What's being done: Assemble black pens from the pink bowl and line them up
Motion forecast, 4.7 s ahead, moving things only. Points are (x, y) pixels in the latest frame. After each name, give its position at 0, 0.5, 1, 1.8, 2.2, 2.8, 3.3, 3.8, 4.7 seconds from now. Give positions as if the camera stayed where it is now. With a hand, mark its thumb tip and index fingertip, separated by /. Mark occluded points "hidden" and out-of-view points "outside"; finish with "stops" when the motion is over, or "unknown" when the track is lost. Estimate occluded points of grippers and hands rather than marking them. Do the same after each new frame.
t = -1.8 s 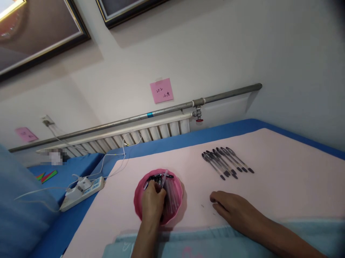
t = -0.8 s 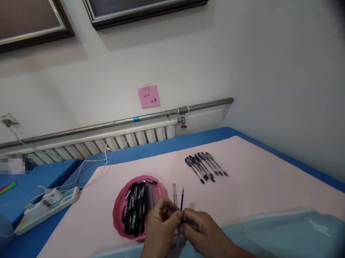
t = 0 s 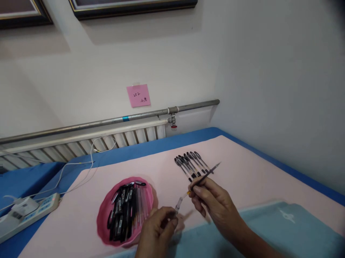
clear pen barrel: (177, 208) (178, 209) (176, 210) (170, 203) (174, 200) (179, 194) (178, 194) (178, 195) (183, 198)
black ink refill: (204, 178) (200, 179) (178, 202) hidden hidden hidden hidden hidden hidden
left hand: (176, 217)/(179, 214) (177, 218)/(179, 215) (181, 219)/(182, 218) (171, 214)/(176, 202) (168, 214)/(167, 197) (101, 202)/(106, 200) (116, 222)/(126, 214) (121, 226)/(127, 218) (161, 211)/(159, 207)
right hand: (194, 186)/(191, 190) (192, 189)/(190, 194) (189, 186)/(188, 189) (167, 213)/(169, 217) (170, 203)/(172, 212) (175, 201)/(178, 211) (174, 203)/(177, 212) (174, 204)/(177, 213) (176, 205)/(176, 205)

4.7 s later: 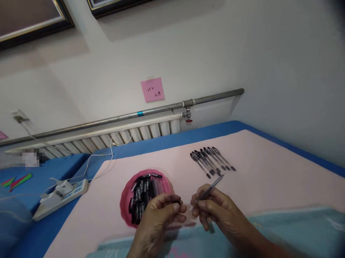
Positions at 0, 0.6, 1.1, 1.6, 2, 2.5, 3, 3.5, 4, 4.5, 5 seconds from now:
clear pen barrel: (205, 193) (210, 192) (210, 192) (207, 193) (206, 192) (205, 192) (205, 191) (202, 192) (193, 209) (191, 212) (191, 213)
small black pen end plug: (178, 203) (188, 205) (189, 206) (188, 205) (188, 206) (188, 206) (192, 209) (196, 213) (202, 239) (199, 242) (198, 243)
left hand: (181, 204)/(179, 200) (188, 202)/(185, 203) (190, 205)/(184, 205) (185, 198)/(190, 213) (187, 198)/(190, 213) (190, 201)/(190, 214) (192, 204)/(192, 219) (152, 186)/(154, 188) (130, 196)/(134, 192) (134, 204)/(140, 200) (128, 195)/(132, 192)
right hand: (197, 199)/(198, 200) (199, 197)/(200, 197) (197, 198)/(198, 199) (196, 195)/(198, 200) (196, 194)/(198, 200) (196, 194)/(197, 200) (197, 195)/(198, 199) (197, 194)/(198, 198) (189, 211)/(197, 217) (188, 220)/(196, 223) (188, 219)/(196, 222)

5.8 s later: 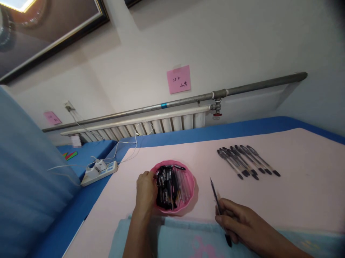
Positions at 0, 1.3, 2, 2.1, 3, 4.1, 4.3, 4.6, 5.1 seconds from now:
clear pen barrel: (220, 209) (219, 210) (220, 210) (221, 208) (212, 214) (220, 209) stops
small black pen end plug: (229, 241) (229, 240) (229, 239) (228, 236) hidden (235, 238) stops
black rubber pen grip: hidden hidden hidden hidden (196, 191) (209, 187) stops
left hand: (153, 179)/(157, 177) (152, 179)/(151, 181) (173, 197)/(176, 193) (174, 190)/(176, 187) (198, 190)/(194, 186) (155, 189)/(157, 185) (155, 190)/(158, 185) (155, 190)/(160, 185) (159, 180)/(160, 181)
right hand: (216, 215)/(225, 221) (215, 217)/(228, 221) (216, 216)/(228, 220) (216, 215)/(228, 221) (215, 226)/(226, 234) (215, 210)/(222, 218) (214, 212)/(223, 220) stops

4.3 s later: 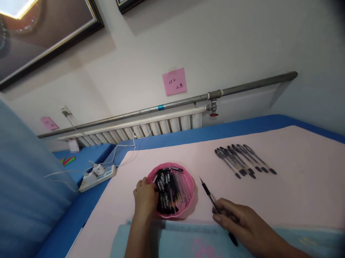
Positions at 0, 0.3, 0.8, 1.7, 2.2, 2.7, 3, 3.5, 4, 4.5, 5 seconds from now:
clear pen barrel: (218, 210) (217, 211) (217, 211) (210, 217) (213, 215) (209, 209) (209, 208) (210, 206) (211, 207) (210, 212) (217, 204)
small black pen end plug: (233, 239) (233, 240) (234, 241) hidden hidden hidden hidden hidden hidden hidden (233, 232)
black rubber pen grip: (206, 188) (205, 189) (205, 189) (200, 200) (202, 198) (193, 190) (192, 189) (194, 189) (198, 193) (197, 195) (205, 183)
small pen tip cone: hidden hidden hidden (194, 190) (196, 189) hidden hidden hidden hidden hidden (200, 174)
left hand: (154, 193)/(157, 188) (154, 193)/(158, 188) (157, 183)/(158, 183) (192, 185)/(190, 184) (197, 187)/(196, 188) (189, 181)/(184, 181) (189, 181)/(184, 181) (191, 181)/(188, 184) (192, 181)/(190, 184) (190, 181)/(190, 184) (152, 177)/(153, 176)
right hand: (213, 213)/(221, 221) (213, 213)/(223, 221) (212, 214)/(222, 222) (213, 229)/(223, 234) (213, 224)/(221, 231) (214, 221)/(219, 219) (212, 218)/(215, 218) (213, 209)/(219, 222) (210, 213)/(214, 216) (210, 214)/(218, 228) (214, 205)/(215, 212)

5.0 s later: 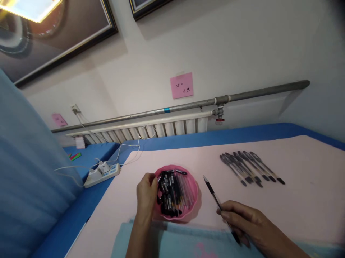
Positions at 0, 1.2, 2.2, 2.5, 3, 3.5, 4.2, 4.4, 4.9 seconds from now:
clear pen barrel: (222, 210) (215, 223) (217, 212) (231, 195) (233, 174) (229, 173) (233, 172) (231, 172) (227, 169)
small black pen end plug: (237, 239) (237, 255) (235, 244) (244, 220) hidden hidden hidden hidden (236, 182)
black rubber pen grip: (210, 188) (200, 203) hidden hidden hidden hidden hidden hidden hidden
black and clear pen cap: hidden (187, 185) (202, 187) (218, 174) (224, 164) (218, 162) (224, 161) (222, 160) (220, 159)
left hand: (156, 178)/(157, 177) (187, 183)/(183, 181) (208, 199)/(205, 195) (204, 194)/(201, 193) (206, 195)/(204, 196) (190, 186)/(188, 185) (183, 183)/(181, 182) (171, 178)/(169, 177) (158, 180)/(160, 179)
right hand: (219, 211)/(219, 218) (216, 229)/(218, 235) (218, 217)/(219, 224) (230, 196)/(231, 204) (235, 186)/(234, 184) (235, 185)/(235, 180) (235, 183)/(235, 178) (234, 182)/(236, 179) (235, 198)/(245, 209)

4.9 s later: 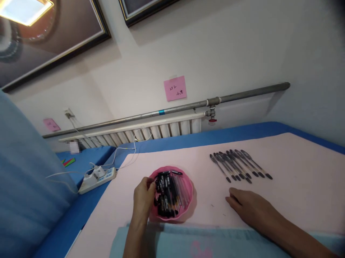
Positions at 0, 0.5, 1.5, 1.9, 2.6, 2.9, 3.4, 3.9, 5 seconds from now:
black ink refill: hidden hidden hidden (203, 196) (213, 191) (243, 177) (252, 181) (256, 187) (207, 193)
clear pen barrel: hidden hidden hidden hidden (174, 182) (182, 181) (218, 204) (220, 205) (211, 205)
left hand: (155, 182)/(156, 181) (166, 188)/(169, 188) (168, 187)/(170, 192) (206, 193)/(203, 199) (175, 189)/(175, 183) (185, 184)/(189, 179) (220, 205)/(225, 209) (220, 206)/(227, 212) (210, 198)/(210, 194)
right hand: (228, 195)/(237, 205) (227, 199)/(237, 208) (227, 199)/(235, 208) (210, 210)/(214, 219) (216, 204)/(224, 212) (229, 186)/(230, 193) (236, 187)/(235, 193) (235, 193)/(234, 197) (213, 217)/(217, 222)

